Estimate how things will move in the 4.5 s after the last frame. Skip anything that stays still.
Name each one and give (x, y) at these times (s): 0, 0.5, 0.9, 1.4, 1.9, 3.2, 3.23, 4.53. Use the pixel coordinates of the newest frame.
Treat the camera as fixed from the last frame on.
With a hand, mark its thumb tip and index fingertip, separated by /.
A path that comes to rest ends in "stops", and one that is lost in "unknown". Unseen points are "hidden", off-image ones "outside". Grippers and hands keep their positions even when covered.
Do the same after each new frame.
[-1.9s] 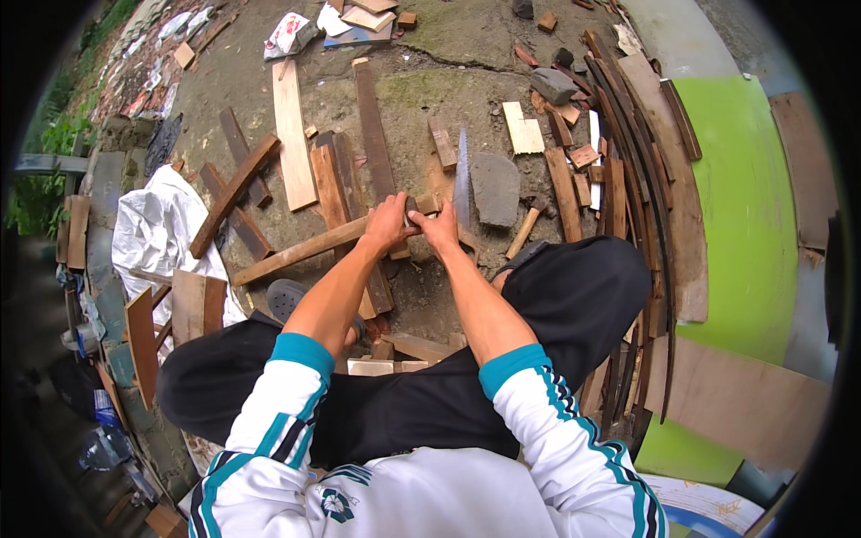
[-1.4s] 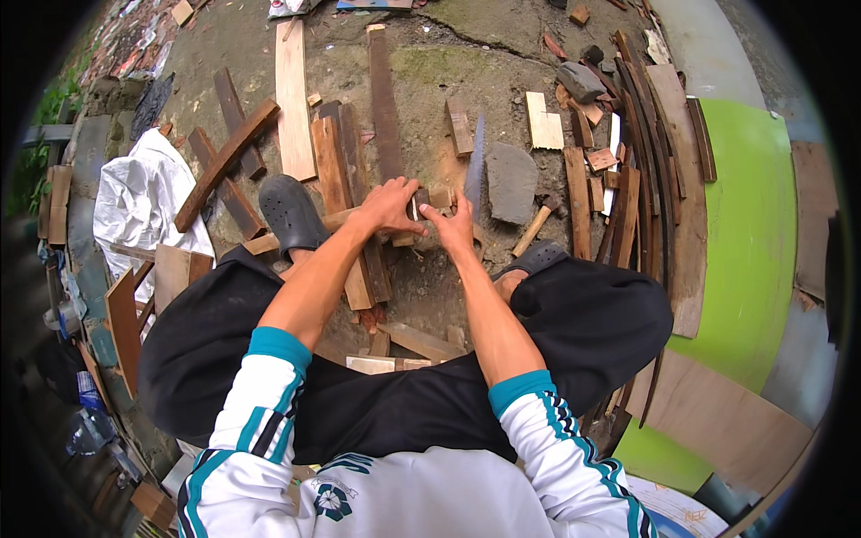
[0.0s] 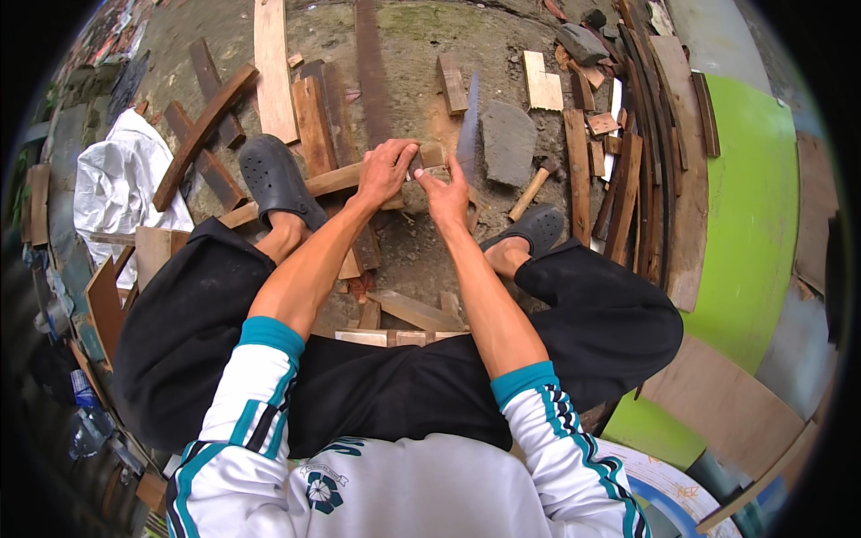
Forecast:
right hand: (416, 172)/(452, 157) (420, 172)/(454, 157) (423, 170)/(457, 156) (427, 170)/(455, 159) (438, 168)/(442, 164) (427, 173)/(434, 169) (427, 173)/(434, 168) (441, 180)/(446, 175)

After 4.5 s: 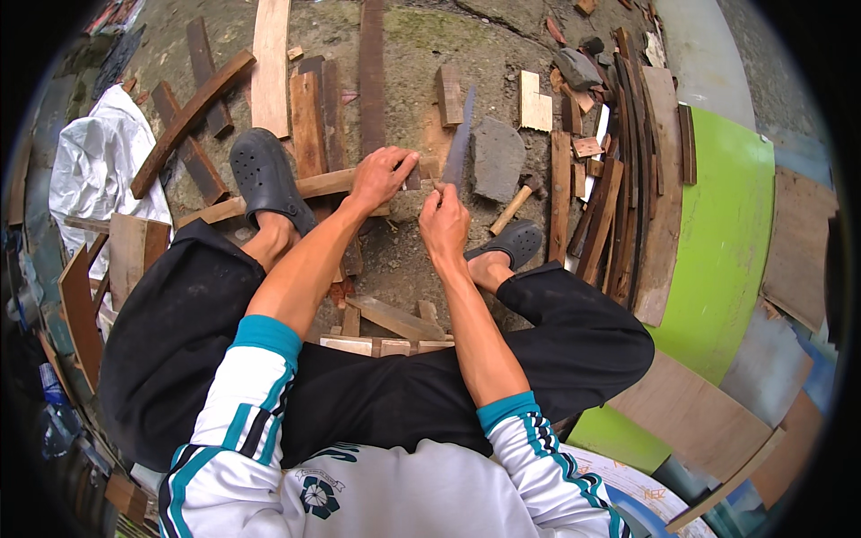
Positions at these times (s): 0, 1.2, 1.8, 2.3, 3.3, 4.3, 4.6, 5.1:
small dark wooden block with a pale strip: (412, 178) (412, 178) (412, 177) (413, 176) (412, 176) (391, 169) (432, 191) (533, 278)
left hand: (416, 158)/(412, 156) (415, 157)/(411, 156) (415, 158)/(410, 156) (416, 157)/(412, 155) (415, 157)/(410, 155) (384, 151)/(382, 151) (427, 171)/(426, 162) (410, 189)/(395, 158)
right hand: (435, 193)/(438, 188) (432, 183)/(435, 178) (425, 184)/(428, 184) (433, 187)/(437, 183) (433, 183)/(436, 183) (455, 203)/(453, 197) (432, 196)/(429, 201) (546, 284)/(543, 284)

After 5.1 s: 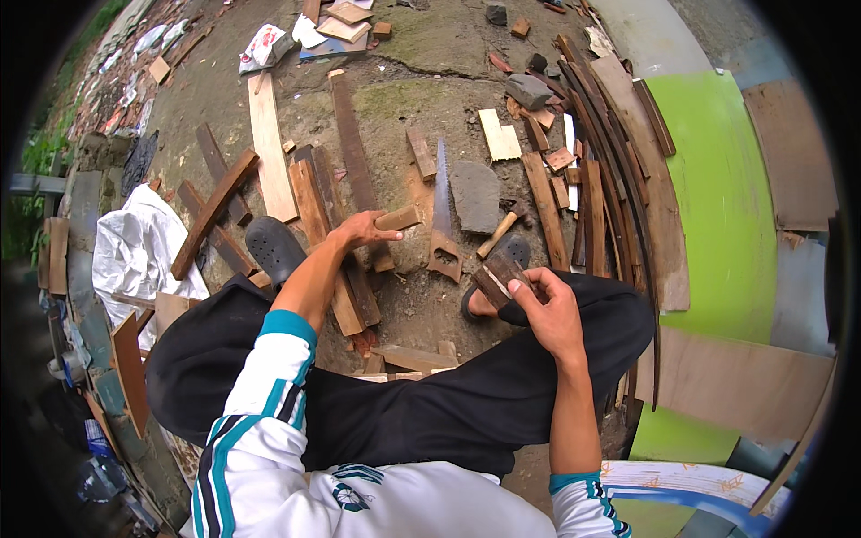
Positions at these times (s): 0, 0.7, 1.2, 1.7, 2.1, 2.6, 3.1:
long light-brown wooden plank: (323, 247) (324, 261) (329, 264) (324, 255) (331, 253) (336, 251) (341, 250)
small dark wooden block with a pale strip: (500, 278) (484, 263) (417, 267) (433, 263) (432, 264) (413, 260) (396, 241)
left hand: (400, 239)/(386, 217) (397, 243)/(379, 213) (394, 247)/(386, 217) (384, 218)/(375, 198) (384, 221)/(381, 204) (387, 231)/(379, 206) (389, 238)/(378, 207)
right hand: (512, 280)/(515, 283) (495, 267)/(504, 269) (427, 269)/(435, 275) (441, 269)/(441, 276) (436, 270)/(438, 276) (420, 262)/(421, 269) (401, 245)/(405, 248)

